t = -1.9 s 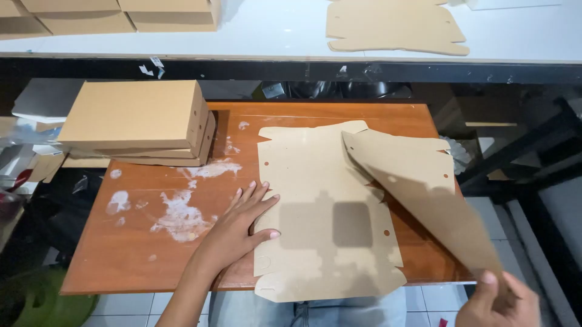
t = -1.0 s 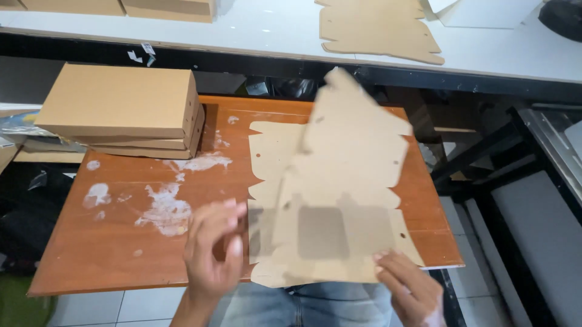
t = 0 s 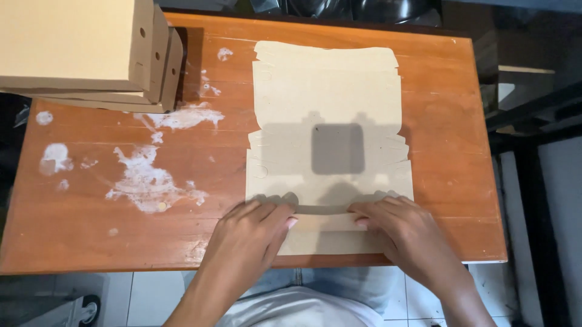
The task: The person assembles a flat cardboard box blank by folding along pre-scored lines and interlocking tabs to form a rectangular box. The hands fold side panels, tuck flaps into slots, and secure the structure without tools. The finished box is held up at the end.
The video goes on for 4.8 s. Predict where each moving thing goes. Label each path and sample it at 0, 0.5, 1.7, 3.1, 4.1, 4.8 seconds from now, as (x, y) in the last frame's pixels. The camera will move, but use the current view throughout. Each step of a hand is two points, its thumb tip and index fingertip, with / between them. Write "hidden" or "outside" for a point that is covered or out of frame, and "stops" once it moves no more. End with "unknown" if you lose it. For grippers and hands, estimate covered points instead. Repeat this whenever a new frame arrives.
brown die-cut cardboard box blank: (327, 150) (328, 145) (329, 153) (328, 158) (334, 214) (327, 187)
left hand: (288, 222)/(288, 220) (312, 234)/(326, 217) (295, 258)/(310, 230) (283, 83)/(279, 53) (224, 299)/(301, 230) (285, 214)/(248, 174)
right hand: (366, 223)/(352, 212) (354, 211)/(342, 192) (375, 255)/(364, 231) (325, 257)/(350, 233) (375, 261)/(368, 277) (323, 179)/(339, 142)

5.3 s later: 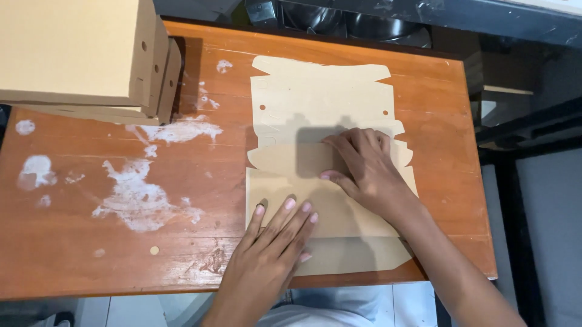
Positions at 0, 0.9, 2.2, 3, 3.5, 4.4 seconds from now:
left hand: (310, 252)/(316, 216) (309, 249)/(309, 212) (359, 276)/(350, 228) (311, 263)/(322, 237) (308, 273)/(313, 240) (322, 237)/(327, 198)
right hand: (321, 174)/(325, 144) (330, 270)/(323, 220) (368, 251)/(361, 221) (332, 236)/(319, 157) (347, 231)/(349, 147) (351, 239)/(351, 165)

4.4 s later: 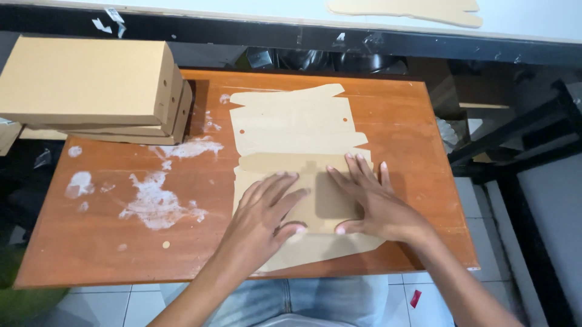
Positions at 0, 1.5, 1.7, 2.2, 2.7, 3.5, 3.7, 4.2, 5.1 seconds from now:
brown die-cut cardboard box blank: (311, 193) (302, 186) (307, 204) (307, 206) (310, 183) (316, 193) (316, 193) (316, 196) (318, 201)
left hand: (305, 226)/(306, 192) (218, 80)/(260, 102) (278, 160)/(279, 116) (279, 147)/(277, 117) (266, 115)/(259, 104) (275, 132)/(287, 104) (276, 128)/(282, 120) (280, 129)/(285, 125) (296, 138)/(297, 126)
right hand: (334, 232)/(329, 168) (406, 222)/(435, 197) (416, 276)/(434, 245) (375, 270)/(363, 272) (353, 230)/(329, 195) (319, 124)/(306, 115) (319, 122)/(309, 117) (318, 144)/(312, 133) (319, 136)/(319, 134)

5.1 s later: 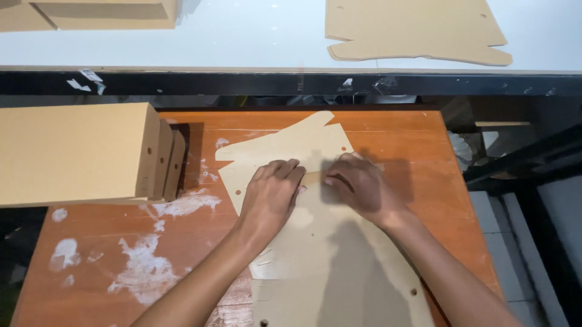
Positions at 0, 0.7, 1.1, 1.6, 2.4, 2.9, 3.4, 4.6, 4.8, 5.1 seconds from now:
brown die-cut cardboard box blank: (329, 259) (331, 272) (329, 272) (316, 277) (329, 262) (341, 256) (328, 252) (319, 255) (317, 259) (317, 278)
left hand: (302, 187)/(302, 172) (305, 198)/(298, 213) (308, 196)/(308, 194) (310, 197)/(300, 216) (285, 186)/(281, 201) (278, 186)/(279, 196) (263, 179)/(264, 189) (327, 310)/(327, 266) stops
right hand: (328, 182)/(327, 178) (337, 205)/(326, 193) (347, 187)/(339, 194) (332, 195)/(325, 196) (351, 174)/(347, 174) (365, 163)/(364, 163) (361, 162)/(355, 153) (348, 198)/(389, 185) (336, 204)/(350, 198) (358, 231)/(318, 215)

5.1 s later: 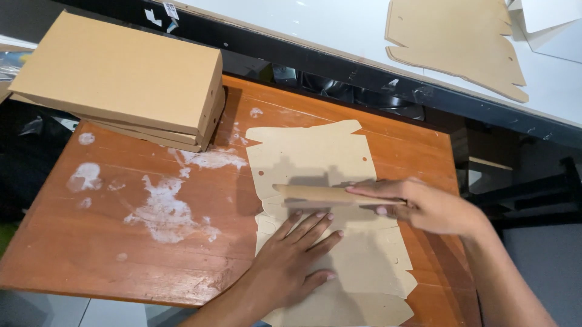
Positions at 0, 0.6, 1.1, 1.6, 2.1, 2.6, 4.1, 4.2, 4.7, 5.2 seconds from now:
brown die-cut cardboard box blank: (332, 245) (334, 250) (334, 247) (339, 238) (324, 244) (321, 251) (334, 218) (338, 221) (328, 246) (341, 222)
left hand: (333, 274)/(340, 236) (314, 317)/(335, 302) (323, 199)/(310, 205) (321, 195)/(312, 202) (321, 199)/(313, 204) (321, 199)/(321, 210) (293, 168)/(295, 174) (294, 172)/(298, 176) (332, 196)/(322, 209) (298, 172)/(294, 178)
right hand: (379, 209)/(345, 189) (388, 271)/(345, 241) (336, 280)/(333, 235) (386, 253)/(373, 230) (363, 223)/(369, 206) (342, 203)/(342, 212) (372, 171)/(374, 181) (371, 172)/(375, 181) (347, 197)/(347, 204) (377, 177)/(378, 180)

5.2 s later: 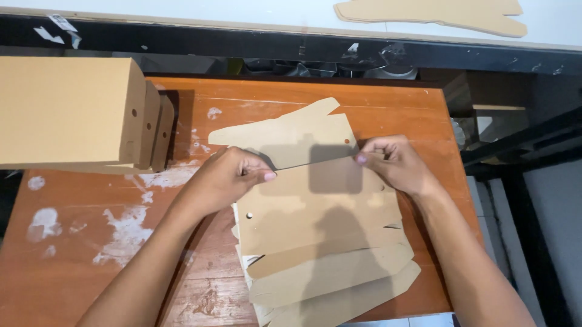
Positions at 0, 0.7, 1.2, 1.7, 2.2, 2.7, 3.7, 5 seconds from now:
brown die-cut cardboard box blank: (323, 223) (323, 207) (321, 204) (318, 210) (298, 226) (297, 222) (310, 227) (301, 235)
left hand: (265, 177)/(263, 183) (265, 158)/(265, 160) (326, 228)/(335, 199) (321, 259)/(326, 198) (247, 262)/(248, 221) (255, 260)/(201, 231) (190, 223)/(189, 201) (188, 301)/(209, 287)
right hand: (358, 164)/(359, 167) (358, 149)/(356, 142) (344, 155)/(345, 127) (330, 202)/(319, 164) (335, 248)/(297, 202) (291, 275)/(280, 209) (394, 175)/(357, 161) (283, 316)/(274, 259)

